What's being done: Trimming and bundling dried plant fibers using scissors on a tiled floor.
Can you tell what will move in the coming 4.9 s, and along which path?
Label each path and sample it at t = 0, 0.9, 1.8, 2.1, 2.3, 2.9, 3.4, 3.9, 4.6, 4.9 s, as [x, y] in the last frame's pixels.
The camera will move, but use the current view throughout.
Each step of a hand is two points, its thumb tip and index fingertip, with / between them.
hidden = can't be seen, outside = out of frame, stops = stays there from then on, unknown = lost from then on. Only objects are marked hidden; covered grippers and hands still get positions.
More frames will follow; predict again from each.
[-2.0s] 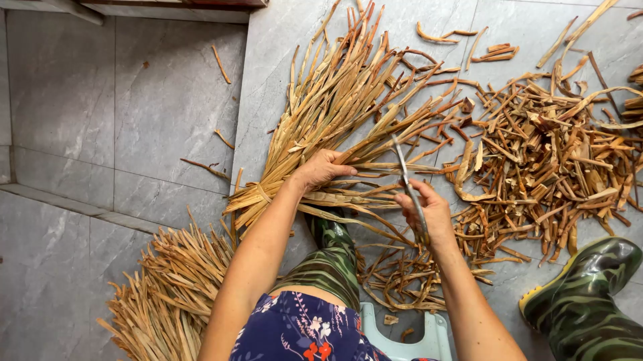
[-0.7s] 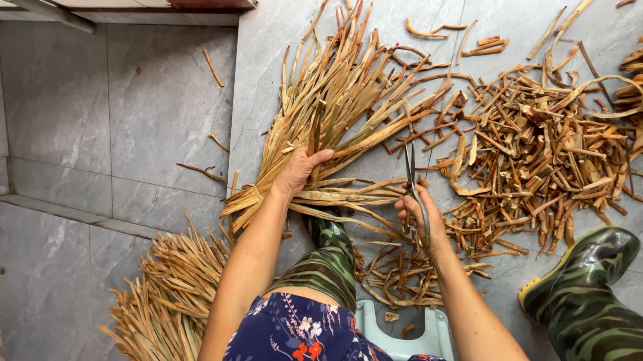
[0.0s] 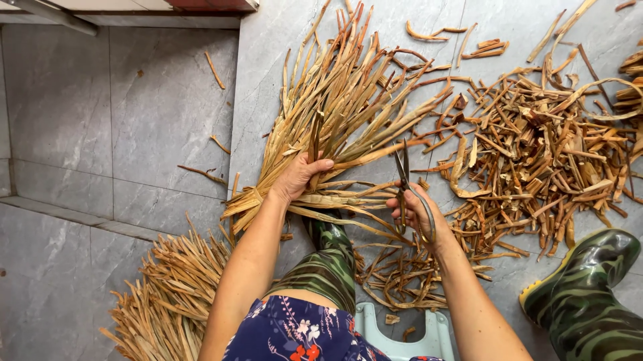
metal scissors: [406, 187] [451, 181] [464, 185] [441, 181] [432, 182] [427, 183] [452, 172] [418, 182] [431, 180] [431, 180]
left hand: [330, 163]/[331, 163] [357, 197]/[355, 190] [352, 173]/[348, 156] [344, 158]/[346, 156] [337, 155]/[336, 157] [342, 168]/[339, 167] [342, 169]/[344, 157] [344, 176]/[346, 167] [348, 190]/[356, 181] [349, 194]/[358, 185]
right hand: [407, 190]/[397, 184] [434, 175]/[446, 166] [454, 187]/[463, 179] [431, 191]/[443, 175] [425, 191]/[433, 173] [417, 193]/[422, 170] [438, 182]/[443, 166] [414, 187]/[411, 180] [425, 184]/[423, 171] [421, 192]/[421, 176]

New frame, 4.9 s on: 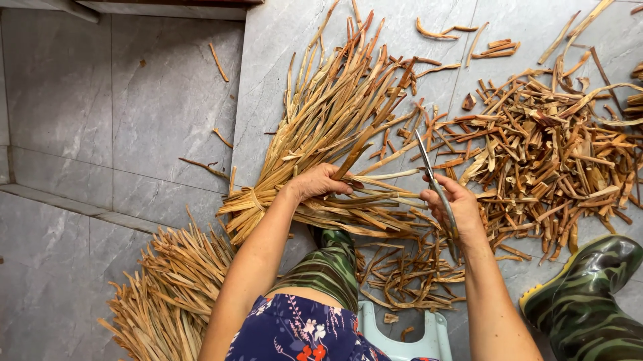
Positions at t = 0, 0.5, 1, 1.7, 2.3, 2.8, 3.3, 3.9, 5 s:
metal scissors: [434, 183] [439, 181] [405, 185] [376, 236] [376, 238] [383, 212] [374, 208] [337, 205] [334, 199]
tied bundle of long dried plant fibers: [309, 154] [310, 157] [307, 160] [299, 163] [302, 165] stops
left hand: [351, 193]/[360, 185] [353, 203]/[361, 195] [361, 202]/[358, 185] [357, 174]/[365, 164] [310, 141]/[306, 140] [299, 145]/[288, 146] [306, 167]/[303, 166] [294, 168]/[290, 165] [300, 169]/[298, 167]
right hand: [424, 194]/[424, 178] [425, 189]/[430, 167] [395, 194]/[403, 165] [375, 239]/[371, 218] [375, 240]/[372, 220] [380, 221]/[384, 198] [378, 222]/[372, 201] [334, 217]/[334, 194] [326, 205]/[331, 185]

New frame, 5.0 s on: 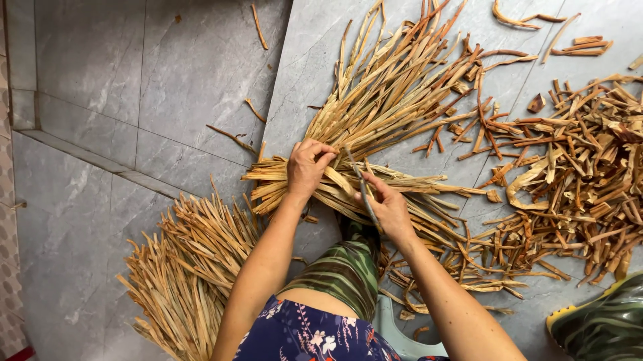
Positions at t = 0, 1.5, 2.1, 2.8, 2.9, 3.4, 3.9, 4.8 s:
metal scissors: [364, 191] [396, 228] [427, 205] [441, 187] [434, 176] [439, 176] [444, 177] [453, 173]
left hand: [333, 154]/[331, 151] [360, 135]/[359, 122] [384, 148]/[386, 136] [373, 127]/[387, 139] [375, 129]/[387, 143] [378, 133]/[392, 141] [381, 145]/[379, 162] [375, 142]/[381, 152]
right hand: [355, 196]/[363, 175] [388, 232]/[390, 214] [414, 212]/[414, 194] [428, 194]/[438, 168] [423, 194]/[433, 168] [428, 191]/[432, 166] [436, 199]/[448, 167] [441, 190]/[452, 169]

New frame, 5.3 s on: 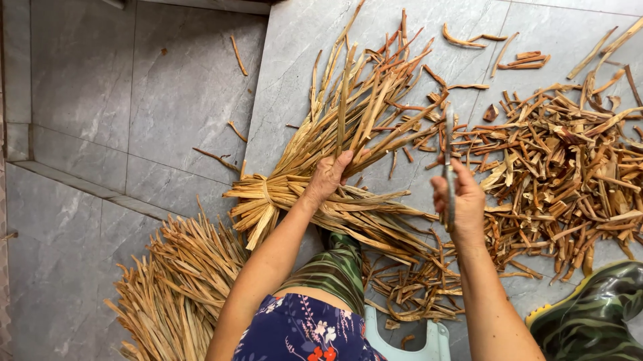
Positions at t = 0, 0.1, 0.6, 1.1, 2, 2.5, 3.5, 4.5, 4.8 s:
metal scissors: [448, 170] [457, 168] [452, 173] [435, 177] [374, 229] [406, 206] [441, 171] [397, 186] [428, 179]
tied bundle of long dried plant fibers: [323, 161] [321, 162] [319, 163] [319, 164] [314, 164] [315, 171] [313, 182] stops
left hand: [350, 152]/[364, 154] [347, 153]/[362, 155] [348, 162]/[363, 169] [357, 173]/[341, 193] [358, 173]/[337, 135] [356, 178]/[353, 160] [328, 160]/[332, 155] [335, 170]/[336, 166] [331, 166]/[333, 161]
right hand: [429, 180]/[435, 162] [443, 177]/[448, 161] [441, 182]/[442, 168] [426, 190]/[424, 174] [371, 233]/[371, 215] [396, 210]/[397, 188] [434, 178]/[440, 161] [389, 200]/[396, 177] [415, 186]/[425, 168]

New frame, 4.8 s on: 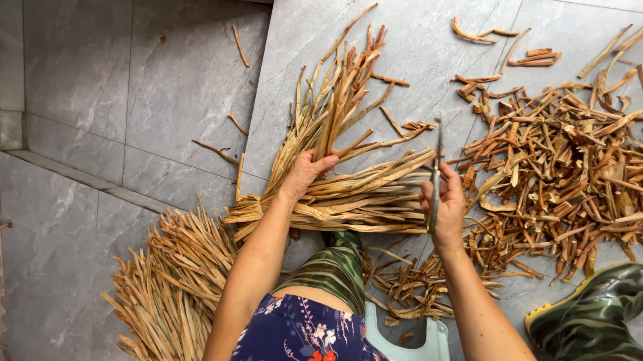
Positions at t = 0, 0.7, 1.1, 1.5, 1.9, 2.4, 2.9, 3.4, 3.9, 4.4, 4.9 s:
metal scissors: [436, 176] [432, 183] [407, 188] [401, 186] [433, 174] [418, 178] [426, 176] [433, 167] [419, 188] [463, 160] [370, 203]
left hand: [336, 159]/[337, 154] [332, 150]/[347, 156] [340, 158]/[350, 162] [341, 157]/[353, 165] [342, 159]/[330, 177] [348, 168]/[339, 181] [352, 178]/[332, 183] [354, 189]/[336, 189] [355, 190]/[334, 189] [367, 182]/[362, 180] [339, 135]/[323, 118]
right hand: [422, 184]/[433, 165] [419, 187]/[432, 165] [397, 193]/[400, 174] [393, 198]/[396, 177] [422, 182]/[428, 166] [408, 192]/[412, 170] [418, 185]/[419, 170] [426, 176]/[426, 157] [418, 195]/[411, 186] [448, 164]/[462, 146] [375, 215]/[377, 195]

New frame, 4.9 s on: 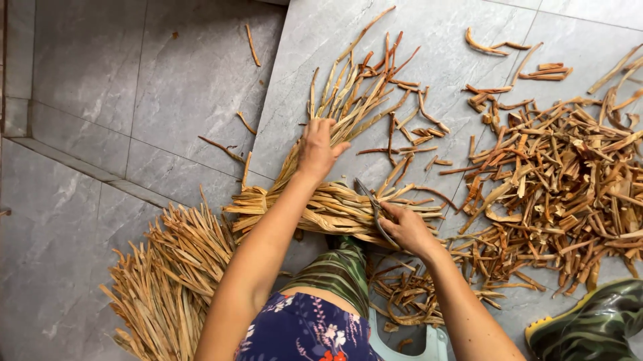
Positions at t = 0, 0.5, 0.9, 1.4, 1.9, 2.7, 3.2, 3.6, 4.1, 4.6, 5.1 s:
metal scissors: [376, 208] [435, 183] [428, 189] [423, 203] [378, 190] [399, 182] [418, 189] [419, 185] [444, 183] [419, 194] [424, 191]
left hand: [348, 139]/[333, 121] [353, 159]/[353, 145] [342, 142]/[356, 145] [346, 149]/[346, 143] [348, 154]/[346, 138] [357, 169]/[358, 161] [350, 160]/[352, 154] [352, 169]/[353, 159] [351, 166]/[353, 155] [340, 166]/[345, 156] [330, 159]/[336, 151]
right hand: [380, 219]/[383, 200] [432, 190]/[433, 176] [416, 201]/[425, 179] [410, 202]/[429, 175] [370, 211]/[385, 183] [387, 197]/[399, 174] [408, 196]/[416, 179] [411, 192]/[414, 174] [428, 184]/[433, 170] [414, 198]/[415, 185] [419, 199]/[417, 187]

